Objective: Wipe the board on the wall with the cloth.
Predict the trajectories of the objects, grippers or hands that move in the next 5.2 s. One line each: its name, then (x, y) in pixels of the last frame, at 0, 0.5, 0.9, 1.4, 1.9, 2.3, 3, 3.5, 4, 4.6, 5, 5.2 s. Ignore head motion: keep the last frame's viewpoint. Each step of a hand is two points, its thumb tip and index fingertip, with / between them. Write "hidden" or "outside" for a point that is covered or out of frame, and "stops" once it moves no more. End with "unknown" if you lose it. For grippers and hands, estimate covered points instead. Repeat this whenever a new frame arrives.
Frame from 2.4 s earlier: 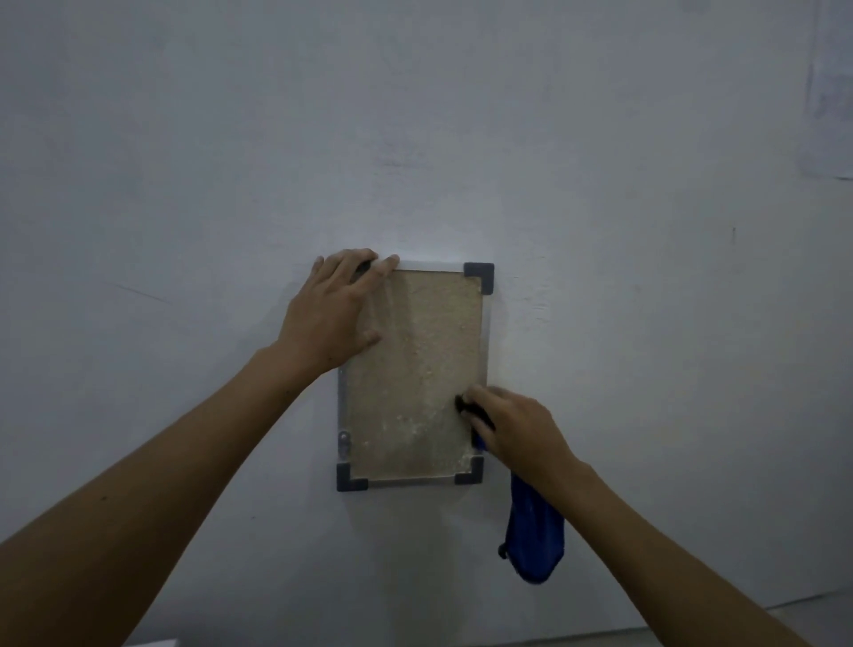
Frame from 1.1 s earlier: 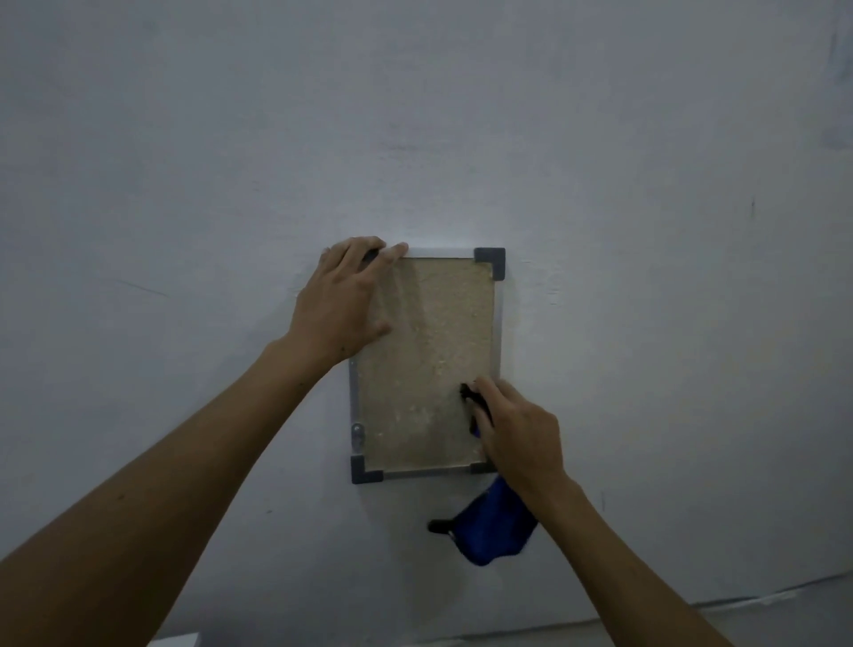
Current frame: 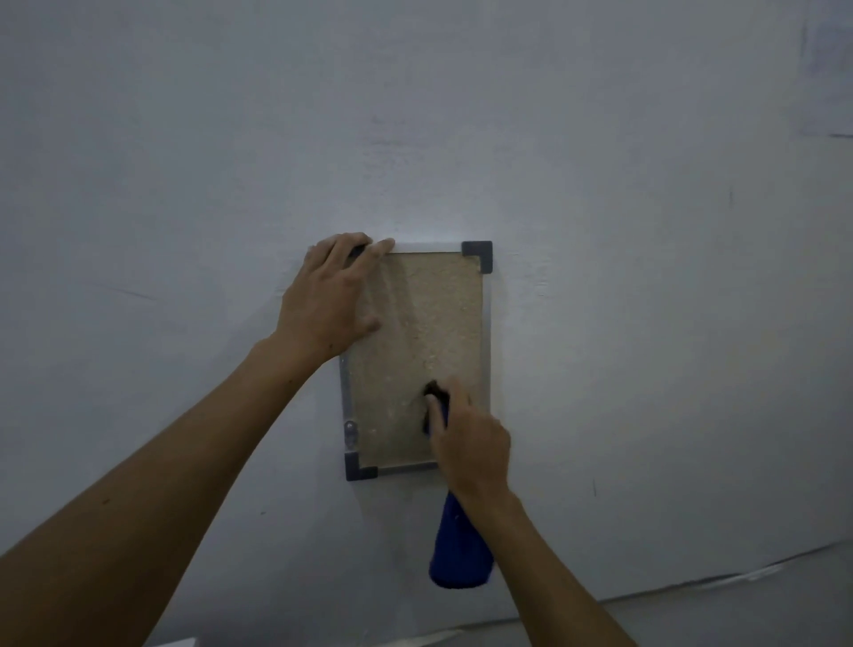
blue cloth: (461, 534) (459, 545) (472, 550) (490, 540) (502, 533) (544, 538) (545, 519) (541, 510) (503, 528) (483, 499) (481, 499) (468, 520)
right hand: (436, 394)/(447, 390) (474, 394)/(481, 405) (474, 394)/(482, 402) (445, 399)/(454, 405) (486, 390)/(497, 391) (483, 396)/(490, 396) (481, 418)/(480, 411) (470, 384)/(478, 381) (447, 435)/(445, 428) (427, 379)/(430, 374) (412, 388)/(414, 381) (419, 434)/(410, 423)

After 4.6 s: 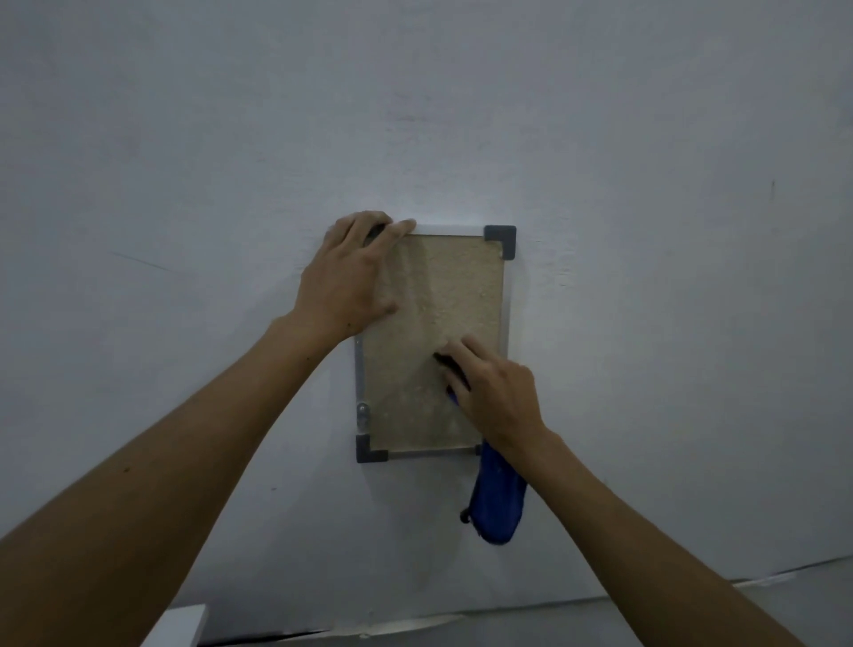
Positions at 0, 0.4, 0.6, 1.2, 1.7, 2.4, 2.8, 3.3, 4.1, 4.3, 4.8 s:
blue cloth: (496, 488) (493, 488) (479, 508) (472, 520) (446, 524) (448, 523) (440, 518) (441, 498) (436, 475) (448, 527) (435, 548)
left hand: (400, 306)/(405, 220) (397, 308)/(406, 220) (394, 309)/(406, 220) (392, 310)/(404, 220) (395, 309)/(405, 220) (392, 309)/(404, 219) (392, 308)/(403, 220) (384, 306)/(397, 216) stops
right hand: (444, 364)/(446, 360) (428, 373)/(430, 366) (432, 419)/(424, 409) (423, 405)/(431, 399) (453, 387)/(465, 395) (409, 388)/(416, 386) (396, 389)/(402, 385) (378, 380)/(381, 373) (395, 340)/(402, 340) (389, 432)/(385, 423) (376, 445)/(382, 433)

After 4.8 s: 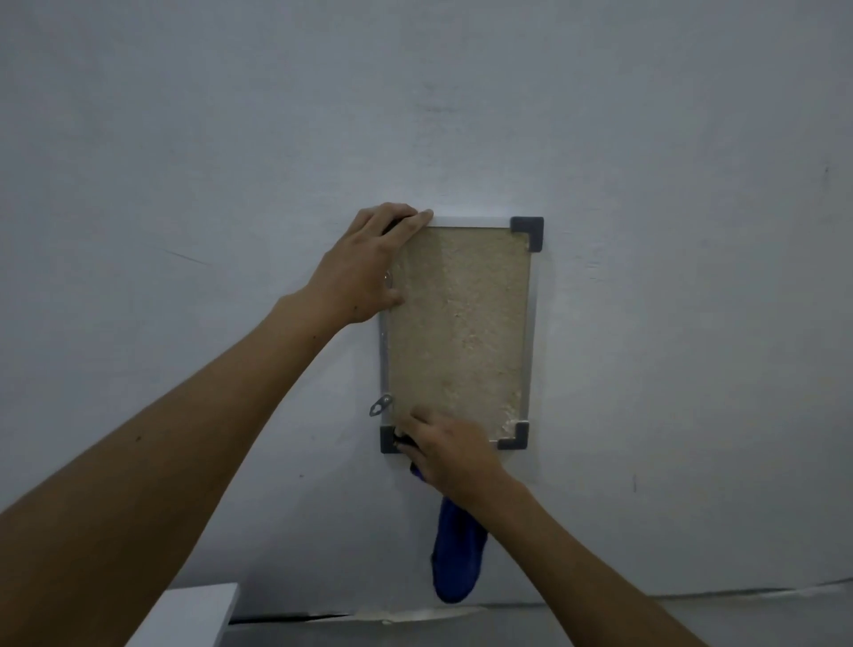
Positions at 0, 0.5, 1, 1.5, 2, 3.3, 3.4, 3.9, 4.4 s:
blue cloth: (457, 542) (493, 557) (456, 549) (503, 551) (554, 543) (560, 529) (536, 524) (602, 556) (515, 532)
right hand: (399, 438)/(405, 426) (432, 431)/(443, 432) (469, 434)/(479, 441) (508, 433)/(519, 440) (515, 399)/(528, 405) (521, 408)/(531, 409) (514, 420)/(523, 420) (514, 447)/(518, 447) (498, 443)/(491, 442)

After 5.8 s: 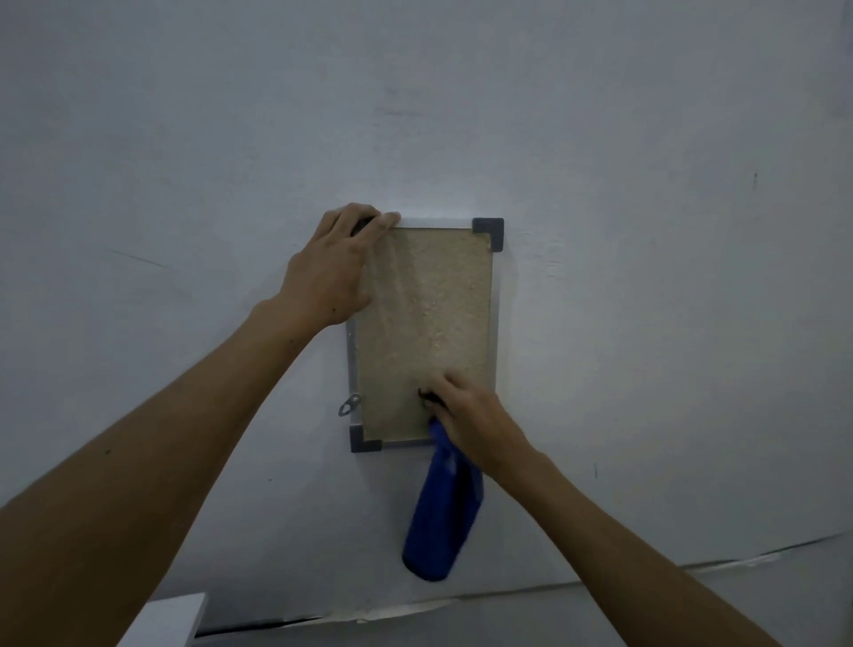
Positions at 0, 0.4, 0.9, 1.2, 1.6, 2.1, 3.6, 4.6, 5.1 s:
blue cloth: (445, 499) (435, 523) (427, 517) (429, 437) (448, 437) (498, 512) (472, 468) (467, 353) (487, 490)
right hand: (430, 398)/(429, 397) (419, 438)/(410, 431) (405, 424)/(396, 410) (459, 318)/(456, 316) (449, 321)/(445, 321) (454, 416)/(447, 411) (433, 370)/(427, 362) (475, 240)/(473, 235) (454, 389)/(452, 386)

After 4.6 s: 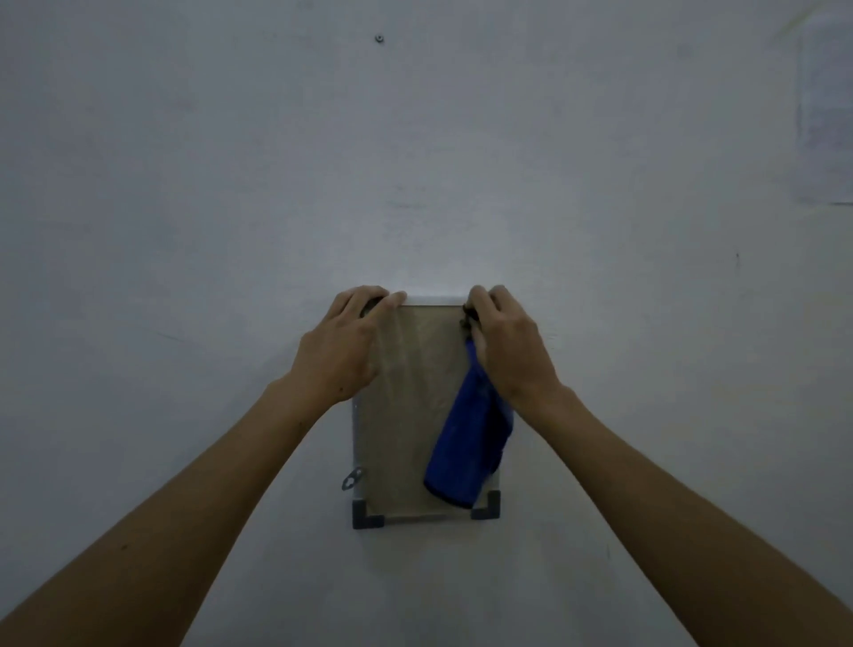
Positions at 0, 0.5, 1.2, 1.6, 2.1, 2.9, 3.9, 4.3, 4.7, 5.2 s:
blue cloth: (471, 427) (493, 574) (518, 500) (505, 486) (484, 624) (399, 463) (447, 632) (525, 605) (455, 607) (431, 629)
left hand: (376, 363)/(395, 292) (372, 362)/(395, 292) (376, 380)/(374, 317) (385, 406)/(369, 339) (371, 468)/(364, 400) (347, 356)/(350, 344) (368, 479)/(354, 465) (368, 478)/(353, 462) (365, 477)/(350, 474) (359, 476)/(344, 487)
right hand: (477, 318)/(474, 313) (458, 462)/(456, 459) (483, 382)/(484, 378) (492, 378)/(490, 376) (478, 505)/(471, 500) (381, 346)/(373, 340) (454, 521)/(442, 516) (487, 466)/(488, 464) (434, 483)/(431, 480) (412, 512)/(411, 503)

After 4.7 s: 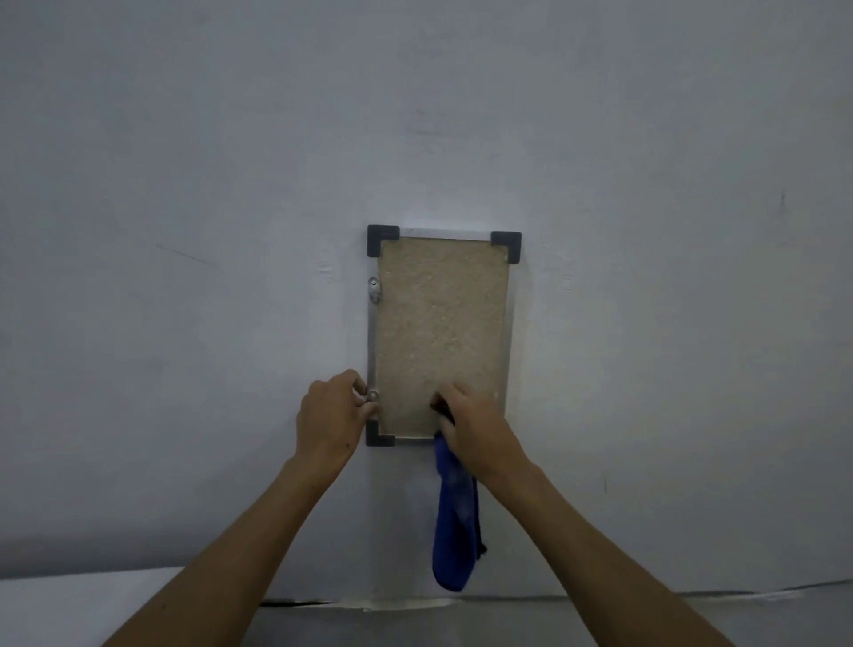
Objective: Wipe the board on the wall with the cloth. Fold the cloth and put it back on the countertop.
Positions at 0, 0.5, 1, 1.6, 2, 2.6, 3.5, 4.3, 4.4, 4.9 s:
blue cloth: (456, 514) (433, 529) (421, 521) (389, 500) (389, 503) (412, 509) (443, 480) (431, 481) (426, 465) (413, 440)
left hand: (379, 400)/(365, 396) (373, 398)/(360, 406) (427, 441)/(420, 445) (329, 387)/(338, 392) (339, 365)/(351, 372) (391, 481)/(391, 505) (354, 463)/(354, 472) (332, 424)/(328, 401) (330, 439)/(327, 409) (297, 395)/(295, 400)
right hand: (443, 409)/(440, 406) (421, 432)/(421, 425) (430, 392)/(437, 388) (487, 392)/(508, 406) (450, 409)/(442, 435) (414, 365)/(398, 378) (534, 389)/(523, 401) (527, 412)/(538, 419) (525, 404)/(541, 400) (516, 382)/(511, 402)

